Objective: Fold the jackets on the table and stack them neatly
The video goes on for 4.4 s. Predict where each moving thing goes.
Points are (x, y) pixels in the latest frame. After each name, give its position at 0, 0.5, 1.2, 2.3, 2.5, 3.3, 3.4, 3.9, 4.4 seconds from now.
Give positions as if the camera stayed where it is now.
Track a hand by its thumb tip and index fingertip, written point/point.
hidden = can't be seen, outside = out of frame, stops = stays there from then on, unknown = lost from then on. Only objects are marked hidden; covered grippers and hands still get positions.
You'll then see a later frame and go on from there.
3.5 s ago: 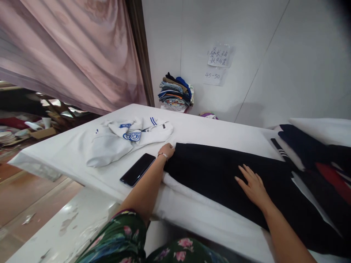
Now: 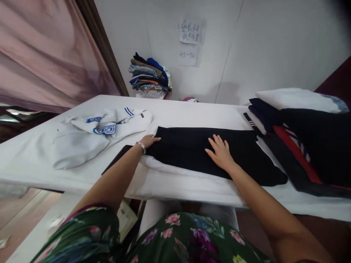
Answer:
black and white jacket: hidden (208, 156) (205, 153) (229, 147) (233, 149) (231, 153) stops
right hand: (206, 150)/(207, 140) (191, 174)/(188, 165) (206, 148)/(205, 138) unknown

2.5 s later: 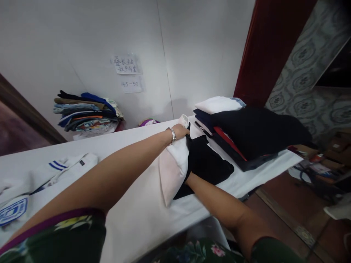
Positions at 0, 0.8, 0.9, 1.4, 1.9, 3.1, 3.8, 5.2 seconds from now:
black and white jacket: (191, 162) (196, 163) (195, 163) (196, 165) (196, 165) (189, 163) (165, 171) (164, 172)
left hand: (190, 133)/(187, 132) (216, 142)/(215, 143) (213, 144)/(214, 147) (200, 164)/(199, 154) (204, 166)/(200, 156) unknown

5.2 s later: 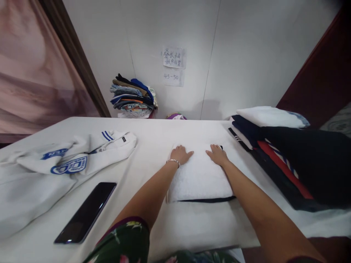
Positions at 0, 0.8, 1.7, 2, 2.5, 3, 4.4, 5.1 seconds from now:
black and white jacket: (200, 174) (200, 174) (201, 172) (201, 172) (197, 172) (198, 173) (201, 171) (219, 176)
left hand: (193, 151)/(185, 149) (183, 149)/(184, 149) (185, 172)/(182, 168) (183, 174)/(180, 168) (183, 175)/(180, 166) (183, 175)/(179, 167) (183, 170)/(182, 169) (183, 163)/(183, 164)
right hand: (207, 150)/(210, 146) (220, 174)/(222, 163) (231, 179)/(233, 170) (230, 178)/(232, 168) (206, 178)/(205, 165) (216, 162)/(215, 155) (230, 175)/(231, 170) (262, 184)/(266, 179)

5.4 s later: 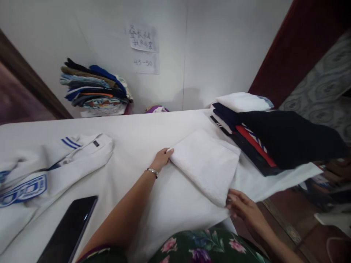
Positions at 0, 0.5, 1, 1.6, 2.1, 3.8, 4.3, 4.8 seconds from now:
black and white jacket: (207, 164) (203, 162) (203, 161) (204, 164) (203, 163) (204, 163) (204, 163) (186, 162)
left hand: (174, 149)/(173, 151) (174, 148)/(171, 150) (173, 147)/(171, 148) (171, 150)/(171, 153) (172, 149)/(171, 152) (170, 151)/(171, 152) (172, 147)/(167, 140) (162, 151)/(155, 147)
right hand: (231, 196)/(228, 192) (220, 203)/(220, 196) (219, 202)/(220, 194) (215, 200)/(217, 201) (205, 165)/(202, 154) (216, 144)/(217, 140) (215, 144)/(218, 141) (209, 155)/(208, 156)

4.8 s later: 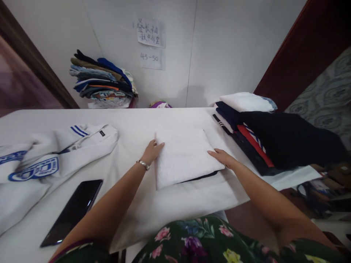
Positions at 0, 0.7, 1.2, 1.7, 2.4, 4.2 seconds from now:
left hand: (163, 144)/(156, 141) (177, 181)/(175, 163) (160, 182)/(176, 169) (157, 184)/(171, 170) (171, 176)/(171, 171) (165, 146)/(159, 146)
right hand: (208, 152)/(207, 153) (219, 168)/(221, 153) (217, 169)/(211, 162) (217, 170)/(212, 164) (184, 155)/(183, 145) (218, 157)/(212, 155)

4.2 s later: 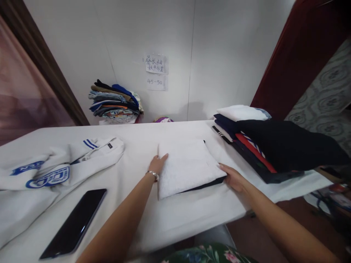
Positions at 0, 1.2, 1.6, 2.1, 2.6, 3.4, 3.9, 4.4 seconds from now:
black and white jacket: (188, 168) (194, 157) (275, 107) (278, 128) (294, 126) hidden hidden hidden
white varsity jacket with blue patches: (49, 178) (49, 178) (49, 178) (49, 178) (49, 178) (49, 178) (49, 178) (23, 195)
left hand: (168, 155)/(162, 156) (170, 156)/(177, 156) (241, 102)/(241, 107) (230, 157)/(229, 158) (215, 169)/(214, 168) (220, 173)/(216, 173) (197, 163)/(198, 164) (71, 186)/(53, 175)
right hand: (220, 163)/(214, 163) (225, 138)/(221, 134) (335, 97)/(327, 95) (317, 135)/(327, 133) (266, 131)/(270, 115) unknown

